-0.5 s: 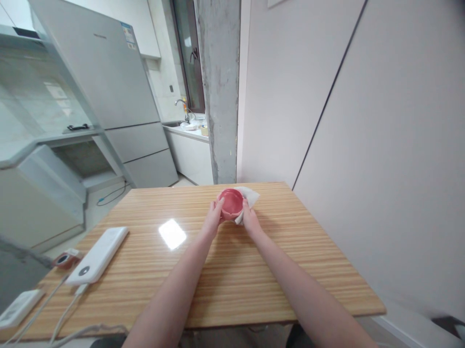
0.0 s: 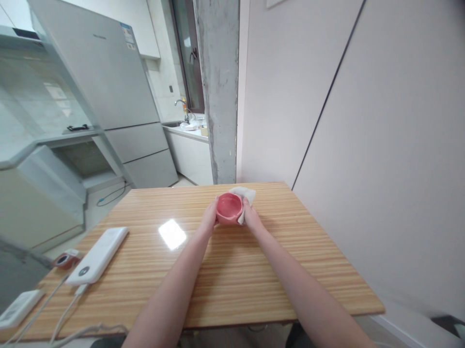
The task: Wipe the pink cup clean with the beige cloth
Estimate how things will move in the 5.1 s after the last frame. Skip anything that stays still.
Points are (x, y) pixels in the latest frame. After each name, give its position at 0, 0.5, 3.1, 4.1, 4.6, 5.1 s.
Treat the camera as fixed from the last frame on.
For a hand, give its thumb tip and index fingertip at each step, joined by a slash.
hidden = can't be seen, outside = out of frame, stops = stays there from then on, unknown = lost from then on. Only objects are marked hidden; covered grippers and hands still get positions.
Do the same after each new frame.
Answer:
pink cup: (229, 208) (231, 210) (227, 209) (247, 191) (284, 194) (281, 195)
beige cloth: (246, 200) (247, 203) (238, 220) (225, 227) (222, 222) (222, 220)
right hand: (241, 198)/(235, 200) (243, 198)/(237, 200) (238, 201)/(233, 201) (243, 204)/(251, 200) (275, 200)/(286, 197) (273, 195)/(285, 190)

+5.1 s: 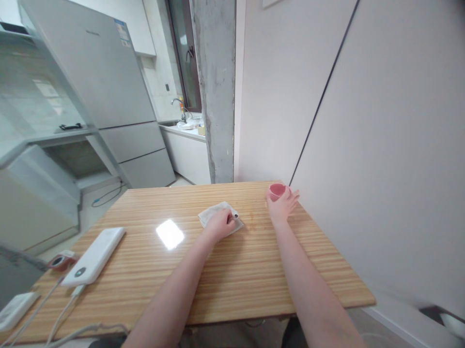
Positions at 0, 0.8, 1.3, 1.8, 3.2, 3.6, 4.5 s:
beige cloth: (219, 218) (221, 210) (222, 210) (222, 210) (216, 210) (217, 212) (248, 232)
left hand: (231, 220)/(230, 223) (194, 202)/(194, 206) (195, 204)/(193, 202) (197, 207)/(196, 204) (197, 200)/(194, 188) (229, 219)/(236, 214) (225, 212)/(228, 209)
right hand: (270, 194)/(282, 188) (248, 202)/(253, 194) (247, 210)/(250, 205) (250, 210)/(250, 206) (238, 217)/(237, 211) (235, 219)/(231, 217) (231, 222)/(230, 216)

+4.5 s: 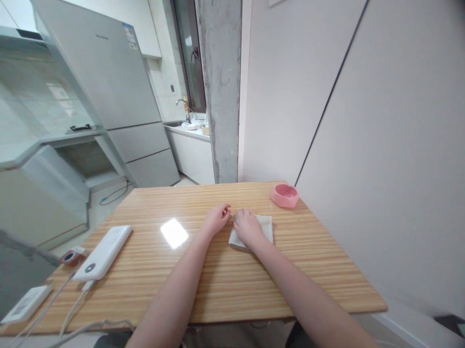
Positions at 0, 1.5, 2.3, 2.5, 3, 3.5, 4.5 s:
pink cup: (285, 195) (285, 195) (285, 195) (285, 195) (285, 195) (284, 194) (175, 197)
beige cloth: (253, 232) (306, 232) stops
left hand: (230, 211)/(232, 209) (229, 215)/(232, 216) (230, 215)/(232, 216) (230, 215)/(232, 216) (230, 214)/(230, 217) (229, 214)/(231, 218) (184, 205)/(177, 203)
right hand: (235, 221)/(235, 216) (231, 214)/(224, 207) (231, 214)/(224, 207) (231, 214)/(224, 207) (248, 202)/(243, 194) (275, 198)/(277, 196) (238, 207)/(234, 206)

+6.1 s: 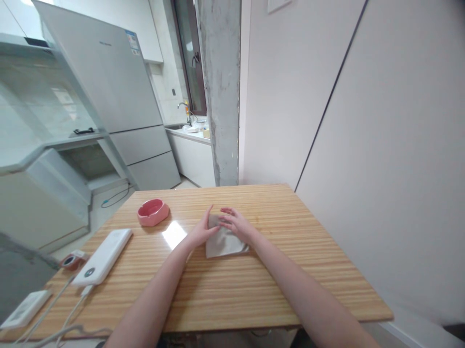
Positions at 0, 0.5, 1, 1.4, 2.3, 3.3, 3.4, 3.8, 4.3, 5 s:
pink cup: (153, 213) (153, 213) (153, 213) (153, 213) (153, 213) (153, 213) (153, 213) (153, 213) (165, 202) (234, 208)
beige cloth: (225, 239) (161, 247) (136, 260) (140, 258) stops
left hand: (217, 226)/(213, 205) (181, 219)/(182, 212) (174, 226)/(174, 222) (237, 213)/(240, 214) (235, 213)/(240, 213) (235, 213)/(241, 213) (236, 213)/(241, 213) (181, 194)/(173, 190) (177, 206)/(173, 203) (239, 222)/(240, 217)
right hand: (226, 216)/(224, 209) (241, 213)/(238, 209) (239, 215)/(235, 212) (237, 213)/(232, 206) (236, 216)/(228, 210) (237, 216)/(228, 211) (236, 216)/(229, 211) (236, 215)/(230, 213) (236, 212)/(231, 209) (240, 206)/(240, 199)

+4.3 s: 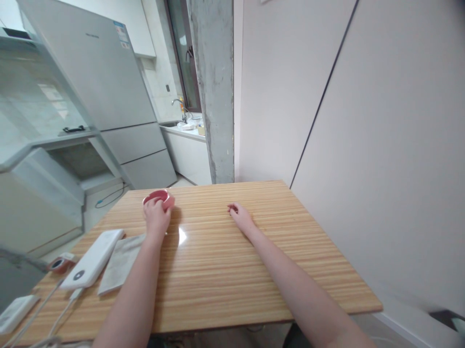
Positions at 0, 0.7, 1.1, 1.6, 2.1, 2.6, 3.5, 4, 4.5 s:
pink cup: (158, 201) (229, 206) (229, 209) (229, 209) (228, 209) (228, 208) (225, 199) (215, 203) (219, 203)
beige cloth: (128, 260) (128, 260) (128, 260) (172, 249) (229, 222) (259, 195) (229, 203) (222, 208) (226, 208)
left hand: (170, 206)/(167, 202) (233, 220)/(234, 215) (158, 230)/(171, 216) (162, 243)/(156, 230) (226, 204)/(225, 198) (220, 205)/(215, 198) (223, 205)/(212, 197) (213, 202)/(208, 196) (223, 204)/(213, 199)
right hand: (231, 210)/(226, 207) (235, 203)/(234, 197) (236, 204)/(234, 198) (236, 204)/(234, 198) (237, 198)/(229, 203) (266, 191)/(263, 184) (224, 213)/(224, 212) (221, 220)/(216, 214) (220, 218)/(217, 210)

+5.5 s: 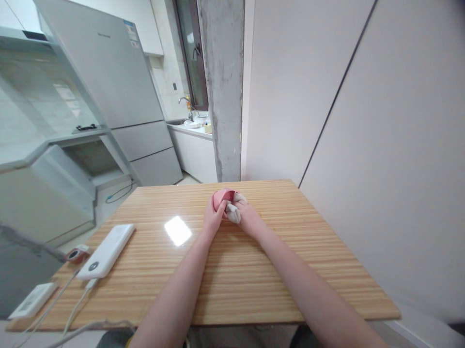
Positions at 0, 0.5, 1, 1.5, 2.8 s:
left hand: (224, 201)/(218, 193) (226, 203)/(213, 189) (224, 201)/(208, 189) (227, 201)/(213, 190) unknown

